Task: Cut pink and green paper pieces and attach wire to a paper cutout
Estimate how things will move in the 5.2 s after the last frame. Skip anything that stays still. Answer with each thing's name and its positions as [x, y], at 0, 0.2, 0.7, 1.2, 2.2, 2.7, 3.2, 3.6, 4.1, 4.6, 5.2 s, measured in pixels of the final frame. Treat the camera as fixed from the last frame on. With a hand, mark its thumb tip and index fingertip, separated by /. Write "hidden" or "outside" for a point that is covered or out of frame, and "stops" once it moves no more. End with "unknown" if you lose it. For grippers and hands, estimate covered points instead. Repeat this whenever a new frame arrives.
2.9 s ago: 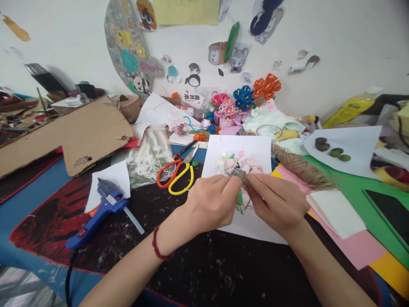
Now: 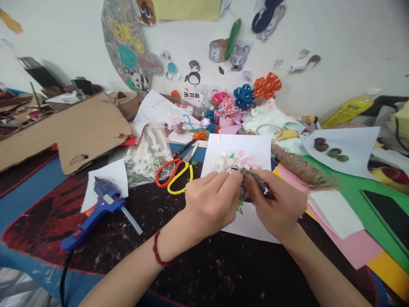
left hand: [238, 180]/[237, 187] [237, 183]/[238, 189] [234, 188]/[237, 190] [235, 186]/[238, 194] [235, 180]/[238, 185] [235, 170]/[240, 172] [234, 170]/[240, 169] [235, 179]/[239, 176] [235, 181]/[239, 187] [238, 182]/[239, 187] [240, 179]/[238, 189]
right hand: [248, 179]/[246, 179] [247, 180]/[241, 179] [245, 183]/[238, 182] [246, 184]/[243, 183] [243, 178]/[239, 178] [240, 177]/[237, 177] [243, 176]/[247, 186] [248, 178]/[250, 188] [246, 182]/[243, 184] [246, 181]/[243, 186] [246, 180]/[247, 186]

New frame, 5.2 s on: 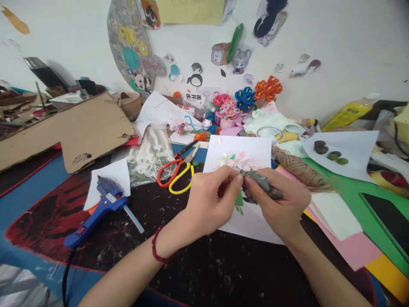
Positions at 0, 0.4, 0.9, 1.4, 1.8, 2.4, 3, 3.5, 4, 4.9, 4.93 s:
grey-green cartoon paper cutout: [258, 182] [258, 182] [259, 183] [259, 185] [259, 187] [257, 187] [255, 188] [252, 187] [255, 186] [253, 190] [253, 190]
left hand: [241, 180]/[239, 189] [241, 182]/[241, 188] [240, 185]/[243, 192] [237, 185]/[239, 196] [235, 186]/[240, 196] [243, 182]/[243, 188] [237, 181]/[239, 188] [234, 185]/[239, 192] [234, 184]/[240, 188] [235, 187]/[242, 193] [235, 187]/[243, 192]
right hand: [247, 180]/[248, 186] [247, 181]/[246, 187] [248, 182]/[247, 187] [246, 183]/[245, 188] [247, 185]/[242, 186] [249, 183]/[242, 183] [246, 186]/[240, 183] stops

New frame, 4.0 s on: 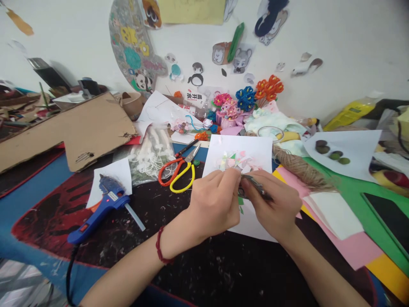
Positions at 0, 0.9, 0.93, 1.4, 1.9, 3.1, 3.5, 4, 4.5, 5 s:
grey-green cartoon paper cutout: [254, 185] [252, 189] [252, 189] [253, 186] [258, 194] [263, 199] [264, 200] [261, 187] [258, 188] [257, 189]
short piece of tan twine: hidden hidden hidden hidden [259, 226] hidden hidden [256, 231] [250, 229] [244, 221]
left hand: [233, 182]/[240, 187] [234, 186]/[242, 191] [234, 186]/[242, 191] [238, 185]/[244, 188] [238, 181]/[244, 183] [245, 205]/[259, 206] [242, 192]/[261, 197] [246, 183]/[251, 182] [241, 183]/[245, 183] [236, 183]/[239, 184]
right hand: [243, 183]/[238, 184] [245, 187]/[239, 185] [245, 187]/[240, 184] [251, 184]/[248, 178] [263, 192]/[260, 184] [258, 195]/[255, 189] [264, 198]/[260, 190] [255, 181]/[254, 191] [251, 184]/[248, 188] [249, 186]/[242, 183]

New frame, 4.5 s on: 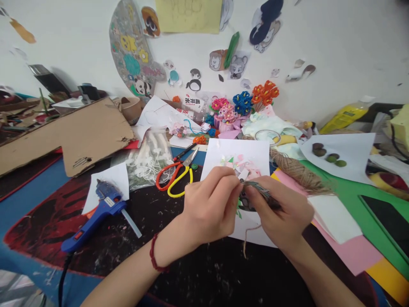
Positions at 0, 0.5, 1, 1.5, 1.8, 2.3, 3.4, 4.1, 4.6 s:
grey-green cartoon paper cutout: [254, 193] [253, 194] [248, 193] [253, 192] [254, 192] [255, 192] [254, 192] [246, 192] [253, 192]
short piece of tan twine: [246, 235] [241, 227] [241, 224] [241, 228] [241, 228] [241, 228] [240, 225] stops
left hand: [237, 188]/[241, 188] [232, 188]/[235, 189] [235, 188]/[234, 198] [236, 185]/[235, 193] [237, 187]/[237, 195] [238, 188]/[238, 196] [235, 184]/[236, 193] [233, 187]/[232, 199] [236, 185]/[236, 194]

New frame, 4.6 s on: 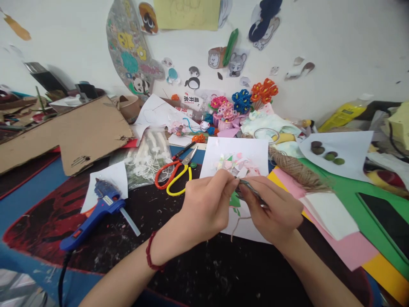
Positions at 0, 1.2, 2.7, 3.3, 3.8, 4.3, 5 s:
grey-green cartoon paper cutout: [251, 189] [249, 187] [238, 183] [238, 184] [238, 185] stops
short piece of tan twine: [238, 222] [252, 235] hidden hidden hidden hidden hidden
left hand: [234, 183]/[234, 192] [228, 167]/[228, 175] [230, 175]/[229, 174] [231, 176]/[230, 177] [232, 178]/[231, 181] [232, 183]/[235, 183] [232, 179]/[241, 181]
right hand: [242, 188]/[237, 187] [248, 184]/[250, 197] [241, 177]/[239, 175] [242, 178]/[240, 177] [244, 181]/[242, 182] [245, 183]/[240, 183] [244, 178]/[242, 178]

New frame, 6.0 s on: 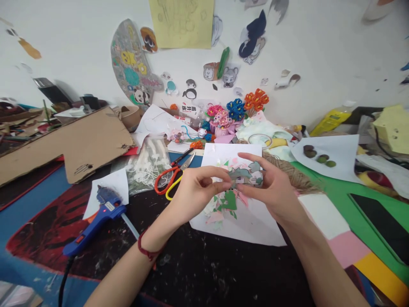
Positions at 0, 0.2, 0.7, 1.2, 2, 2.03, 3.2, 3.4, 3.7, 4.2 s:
grey-green cartoon paper cutout: [247, 177] [243, 176] [247, 168] [255, 168] [255, 167] [255, 167] [255, 170] [254, 170] [253, 174] [257, 169]
left hand: [232, 185]/[231, 188] [228, 177]/[227, 179] [229, 174]/[227, 174] [227, 183]/[227, 184] [226, 182]/[228, 184] [226, 182]/[228, 184] [226, 182]/[229, 184] [226, 183]/[229, 184] [228, 187]/[230, 188] [222, 185]/[229, 186]
right hand: [239, 185]/[241, 155] [236, 183]/[245, 154] [230, 184]/[229, 189] [238, 184]/[238, 191] [236, 185]/[240, 193] [236, 185]/[240, 192] [238, 184]/[239, 193] [238, 185]/[239, 194] [235, 187]/[235, 196] [238, 184]/[238, 195]

